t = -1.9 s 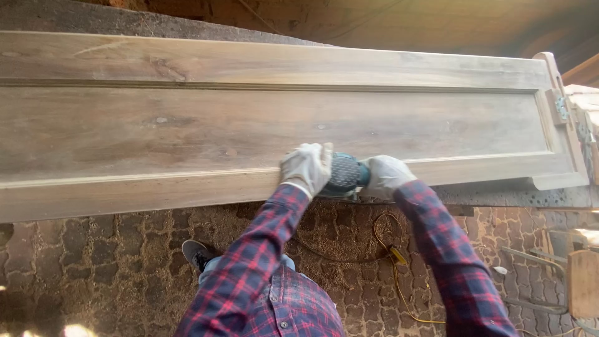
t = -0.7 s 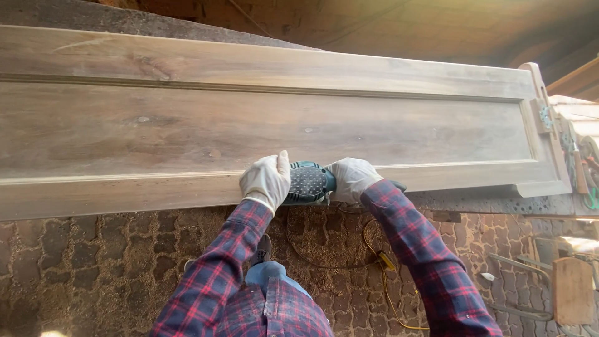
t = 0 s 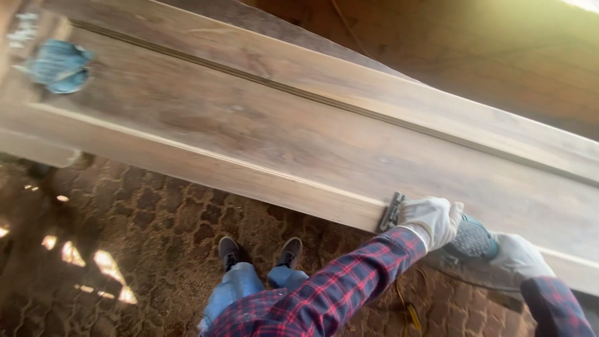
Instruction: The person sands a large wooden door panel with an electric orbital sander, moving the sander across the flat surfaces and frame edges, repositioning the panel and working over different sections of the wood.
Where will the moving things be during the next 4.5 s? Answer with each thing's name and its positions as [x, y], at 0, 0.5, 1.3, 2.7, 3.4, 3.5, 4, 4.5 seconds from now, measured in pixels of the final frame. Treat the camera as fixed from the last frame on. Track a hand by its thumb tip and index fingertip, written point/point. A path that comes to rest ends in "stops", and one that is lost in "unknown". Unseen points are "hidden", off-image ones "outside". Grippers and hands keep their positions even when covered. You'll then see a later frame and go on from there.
teal electric orbital sander: [462, 238] [373, 217] [186, 172] [357, 143] [295, 120] [281, 118] [242, 105] [198, 90]
stack of blue sandpaper pieces: [60, 66] [60, 66] [60, 66] [60, 66] [60, 66] [60, 66] [90, 88] [62, 127]
left hand: [460, 205]/[439, 225] [355, 182]/[348, 202] [148, 134]/[165, 162] [335, 102]/[334, 120] [260, 74]/[267, 94] [244, 72]/[253, 92] [102, 102]/[94, 118] [55, 140]/[41, 137]
right hand: [482, 264]/[482, 255] [394, 240]/[399, 236] [210, 193]/[215, 180] [378, 167]/[382, 152] [320, 139]/[323, 123] [306, 136]/[310, 120] [265, 124]/[271, 109] [219, 107]/[231, 92]

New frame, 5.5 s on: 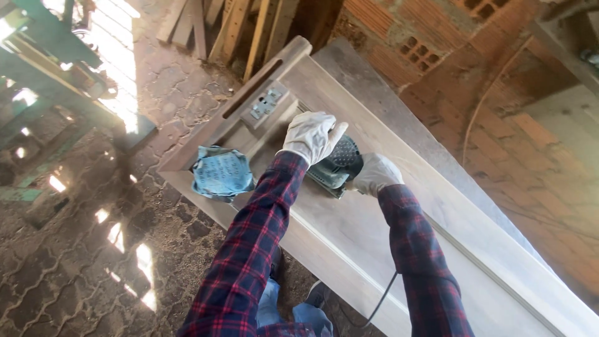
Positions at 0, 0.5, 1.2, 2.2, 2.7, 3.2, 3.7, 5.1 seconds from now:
teal electric orbital sander: [337, 161] [414, 222] [496, 303] [410, 246] [358, 205] [318, 173] [315, 180] [475, 318]
left hand: [344, 125]/[326, 132] [429, 189]/[409, 197] [523, 283]/[497, 282] [422, 205]/[408, 210] [364, 162]/[354, 167] [321, 127]/[314, 137] [317, 135]/[307, 146] [502, 287]/[475, 287]
right hand: [346, 186]/[355, 173] [419, 248]/[424, 236] [495, 330]/[503, 320] [414, 270]/[420, 260] [365, 233]/[370, 220] [328, 201]/[336, 187] [325, 209]/[338, 195] outside/[481, 330]

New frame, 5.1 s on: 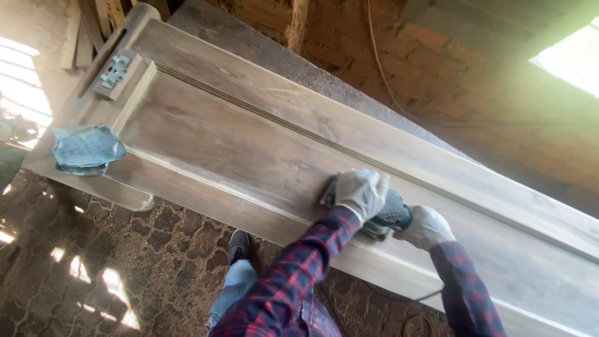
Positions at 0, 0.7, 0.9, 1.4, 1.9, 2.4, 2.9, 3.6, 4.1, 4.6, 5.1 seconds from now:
teal electric orbital sander: [384, 212] [376, 179] [355, 169] [294, 148] [239, 132] [198, 122] [184, 117] [178, 140] [187, 155] [209, 165] [243, 180]
left hand: [387, 173]/[373, 184] [371, 141]/[363, 153] [347, 133]/[341, 144] [279, 110]/[276, 124] [220, 91]/[222, 108] [178, 81]/[183, 100] [165, 79]/[167, 102] [159, 101]/[161, 121] [171, 117]/[173, 133] [194, 127]/[193, 142] [231, 142]/[226, 156]
right hand: [396, 237]/[399, 222] [390, 199]/[391, 187] [370, 188]/[373, 177] [310, 169]/[315, 155] [258, 153]/[264, 137] [218, 143]/[231, 126] [214, 139]/[220, 127] [208, 160]/[213, 151] [212, 177]/[223, 166] [234, 188]/[244, 175] [261, 204]/[271, 185]

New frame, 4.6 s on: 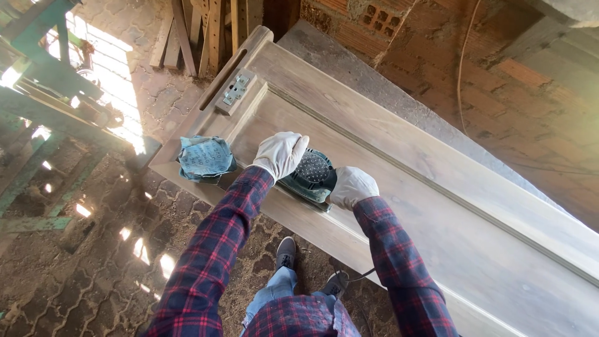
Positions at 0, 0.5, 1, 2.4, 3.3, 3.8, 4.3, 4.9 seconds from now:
teal electric orbital sander: [309, 173] [338, 192] [371, 209] [476, 220] [391, 172] [342, 148] [303, 126] [292, 122]
left hand: [305, 136]/[297, 150] [337, 156]/[326, 167] [372, 175]/[360, 184] [486, 187]/[466, 198] [389, 133]/[379, 144] [338, 107]/[332, 121] [303, 91]/[293, 107] [292, 85]/[281, 103]
right hand: [328, 198]/[336, 187] [353, 218]/[362, 201] [383, 238]/[392, 220] [486, 245]/[487, 232] [403, 192]/[407, 179] [359, 169]/[363, 158] [318, 148]/[329, 135] [310, 144]/[324, 133]

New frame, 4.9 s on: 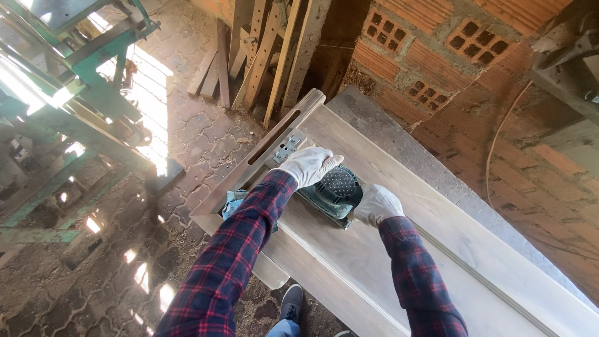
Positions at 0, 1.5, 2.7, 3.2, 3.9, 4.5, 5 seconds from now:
teal electric orbital sander: [334, 190] [470, 293] [415, 268] [349, 223] [310, 205] [345, 246] [401, 305]
left hand: [342, 157]/[324, 168] [485, 257]/[465, 261] [424, 224]/[410, 235] [352, 179]/[338, 197] [315, 162]/[303, 181] [350, 204]/[338, 218] [408, 261]/[390, 270]
right hand: [350, 216]/[364, 205] [477, 322]/[481, 311] [424, 297]/[429, 286] [360, 252]/[368, 237] [322, 231]/[339, 226] [359, 279]/[369, 263] outside/[421, 321]

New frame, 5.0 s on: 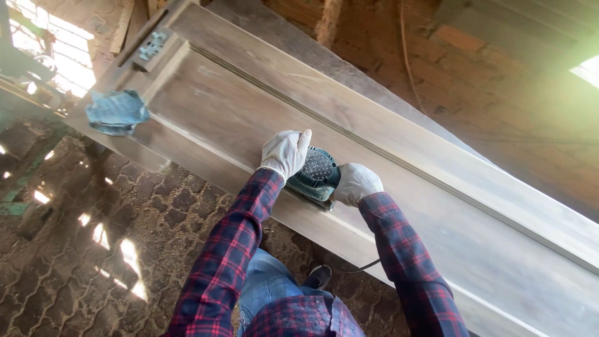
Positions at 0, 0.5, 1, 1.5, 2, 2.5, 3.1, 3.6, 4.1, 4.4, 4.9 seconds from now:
teal electric orbital sander: [314, 173] [416, 219] [469, 237] [395, 182] [398, 194] [456, 234] [493, 254] [468, 243] [420, 218] [388, 198] [377, 168]
left hand: [309, 129]/[302, 147] [424, 183]/[406, 197] [481, 204]/[458, 215] [400, 145]/[389, 156] [401, 161]/[387, 172] [461, 205]/[436, 215] [502, 233]/[469, 233] [476, 216]/[450, 224] [423, 186]/[408, 197] [386, 163]/[375, 176] [374, 130]/[366, 144]
right hand: [331, 200]/[336, 186] [430, 245]/[430, 232] [480, 265]/[485, 253] [410, 210]/[413, 196] [415, 219]/[420, 209] [477, 261]/[469, 241] [510, 281]/[502, 264] [483, 268]/[481, 246] [437, 240]/[439, 225] [407, 221]/[408, 204] [390, 190]/[395, 173]

